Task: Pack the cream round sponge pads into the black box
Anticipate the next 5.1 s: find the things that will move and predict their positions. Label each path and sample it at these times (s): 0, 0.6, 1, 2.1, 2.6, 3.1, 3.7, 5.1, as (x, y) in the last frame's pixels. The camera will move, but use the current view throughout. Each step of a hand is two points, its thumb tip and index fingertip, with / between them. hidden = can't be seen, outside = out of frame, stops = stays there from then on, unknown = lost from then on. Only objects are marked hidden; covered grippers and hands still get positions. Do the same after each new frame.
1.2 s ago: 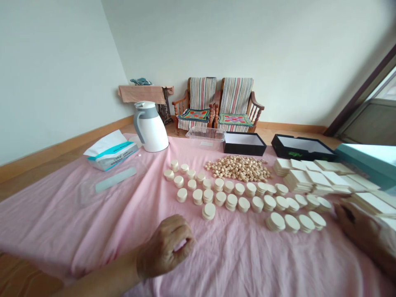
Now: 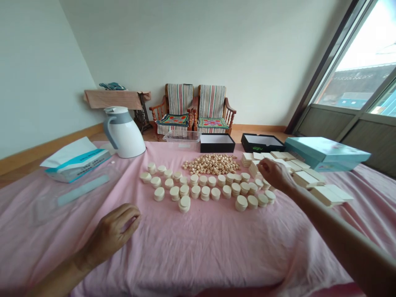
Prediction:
black box with white interior: (217, 143) (217, 143) (221, 143) (132, 192) (100, 216) (105, 217) (102, 219) (102, 219)
stack of cream round sponge pads: (184, 204) (184, 204) (184, 204) (184, 204) (184, 204) (184, 204) (183, 207) (176, 198)
left hand: (139, 220)/(141, 222) (136, 217)/(138, 221) (136, 218)/(139, 223) (77, 209)/(94, 197) (57, 219)/(57, 230) (63, 214)/(68, 215) (87, 228)/(95, 216) (72, 213)/(85, 196)
right hand: (259, 167)/(261, 169) (219, 146)/(217, 143) (223, 147)/(222, 148) (179, 231)/(160, 220) (199, 204)/(193, 194) (185, 211)/(181, 198) (184, 206)/(181, 202) (177, 201)/(174, 202)

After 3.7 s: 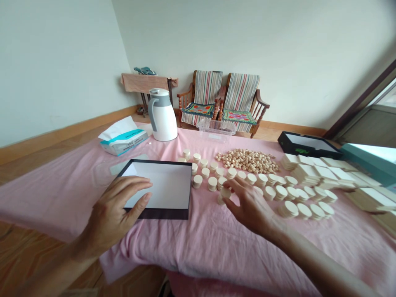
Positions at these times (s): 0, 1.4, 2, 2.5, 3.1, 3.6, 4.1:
stack of cream round sponge pads: (224, 196) (219, 185) hidden hidden (145, 176) stops
left hand: (147, 197)/(153, 188) (128, 180)/(134, 167) (130, 170)/(139, 167) (128, 174)/(136, 170) stops
right hand: (229, 196)/(226, 191) (222, 190)/(219, 190) (149, 181)/(148, 177) (151, 183)/(146, 177) (153, 182)/(153, 177) (153, 187)/(156, 190) (151, 179)/(153, 184)

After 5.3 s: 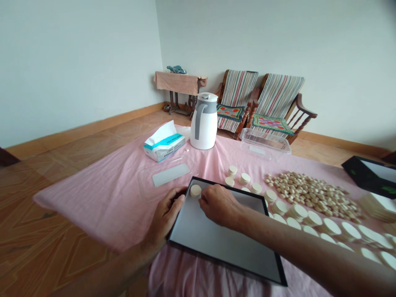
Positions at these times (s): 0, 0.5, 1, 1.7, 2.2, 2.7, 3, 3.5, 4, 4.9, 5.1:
black box with white interior: (223, 230) (223, 230) (223, 230) (223, 230) (223, 230) (223, 230) (223, 230) (225, 228) (218, 248) (215, 253) (214, 253)
stack of cream round sponge pads: (196, 191) (196, 191) (195, 188) (195, 190) (183, 203) stops
stack of cream round sponge pads: (233, 172) (233, 172) (233, 172) (233, 172) (233, 172) (232, 171) (231, 173) (237, 165) (227, 180) (203, 216) (204, 216)
left hand: (184, 196)/(188, 187) (185, 196)/(188, 188) (184, 196)/(188, 188) (185, 196)/(188, 188) (184, 196)/(188, 189) (184, 195)/(189, 188) (185, 195)/(189, 188) (188, 203)/(193, 187) (175, 219)/(180, 196) stops
right hand: (203, 200)/(206, 203) (200, 201)/(204, 206) (197, 203)/(190, 200) (206, 201)/(205, 208) (214, 191)/(216, 198) (238, 178)/(228, 170) (235, 177)/(229, 174) (239, 173)/(234, 168) (215, 223)/(206, 212) (213, 229)/(218, 230) (208, 225)/(213, 237)

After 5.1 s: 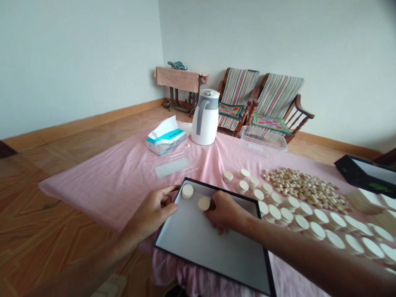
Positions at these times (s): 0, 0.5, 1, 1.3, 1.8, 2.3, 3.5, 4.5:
black box with white interior: (214, 234) (214, 229) (215, 229) (212, 226) (211, 227) stops
stack of cream round sponge pads: (204, 205) (197, 195) stops
stack of cream round sponge pads: (228, 177) (228, 177) (228, 177) (228, 177) (226, 175) (230, 170) (215, 207) (210, 200)
left hand: (177, 207)/(181, 186) (177, 206)/(180, 187) (177, 205)/(180, 185) (176, 203)/(181, 184) (178, 199)/(176, 184) (180, 199)/(180, 186) (181, 201)/(179, 188) (179, 211)/(182, 191)
right hand: (208, 213)/(212, 223) (201, 206)/(201, 210) (207, 210)/(206, 214) (233, 172)/(230, 173) (227, 179)/(226, 176) (231, 175)/(228, 172) unknown

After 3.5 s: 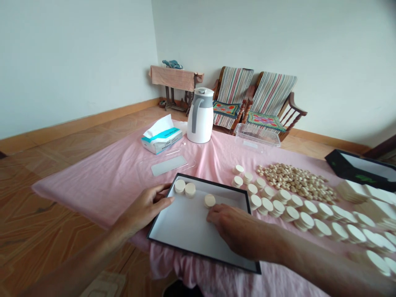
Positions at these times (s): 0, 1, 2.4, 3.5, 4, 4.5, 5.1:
stack of cream round sponge pads: (190, 190) (190, 190) (190, 190) (188, 212) (186, 212) stops
stack of cream round sponge pads: (210, 201) (205, 195) (201, 193) stops
left hand: (176, 197)/(175, 185) (175, 206)/(178, 187) (175, 198)/(173, 182) (172, 201)/(173, 184) stops

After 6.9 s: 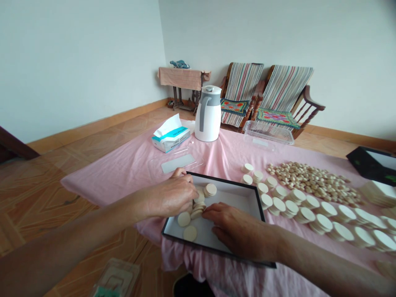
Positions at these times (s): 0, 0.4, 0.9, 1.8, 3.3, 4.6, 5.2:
stack of cream round sponge pads: (198, 208) (198, 209) (200, 197) (198, 197) (212, 190) stops
stack of cream round sponge pads: (210, 191) (210, 191) (210, 193) (209, 187) (224, 190) (227, 187) (219, 189)
right hand: (218, 229)/(209, 229) (206, 219)/(200, 206) (212, 199)/(206, 192) (215, 183)/(213, 182) (230, 193)/(226, 191) (232, 190)/(228, 188) (226, 193)/(221, 191)

